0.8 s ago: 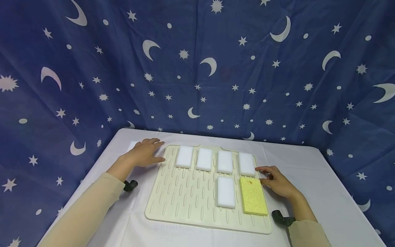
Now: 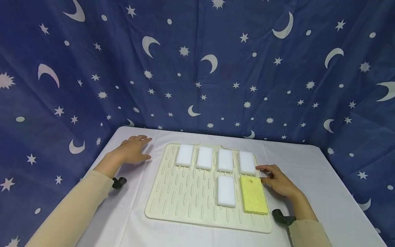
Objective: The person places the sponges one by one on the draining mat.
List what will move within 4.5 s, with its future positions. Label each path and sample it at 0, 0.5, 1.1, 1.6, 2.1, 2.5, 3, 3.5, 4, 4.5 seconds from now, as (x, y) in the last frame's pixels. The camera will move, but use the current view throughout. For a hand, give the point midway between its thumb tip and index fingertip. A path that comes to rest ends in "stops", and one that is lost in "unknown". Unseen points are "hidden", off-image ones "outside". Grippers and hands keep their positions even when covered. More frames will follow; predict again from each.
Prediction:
left hand: (151, 147) (144, 147) (143, 149) stops

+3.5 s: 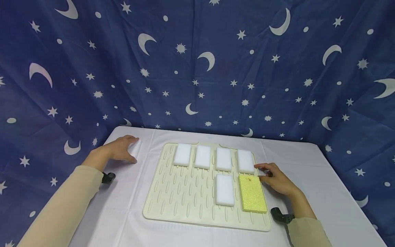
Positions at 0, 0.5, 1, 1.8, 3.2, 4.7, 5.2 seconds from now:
white rectangular sponge: (132, 148) (133, 149) (135, 150) (140, 150) (150, 156) (172, 170) (178, 175)
left hand: (137, 150) (137, 150) (139, 150) (145, 151) (155, 156) (177, 170) (184, 175)

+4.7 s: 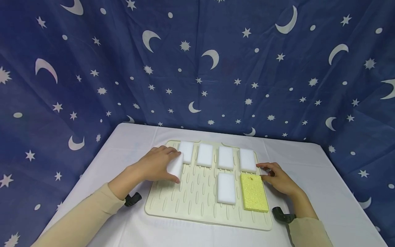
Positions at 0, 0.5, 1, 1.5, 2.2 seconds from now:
white rectangular sponge: (174, 167) (180, 171) (186, 177) (189, 180) (189, 182)
left hand: (179, 166) (186, 172) (191, 178) (194, 181) (194, 181)

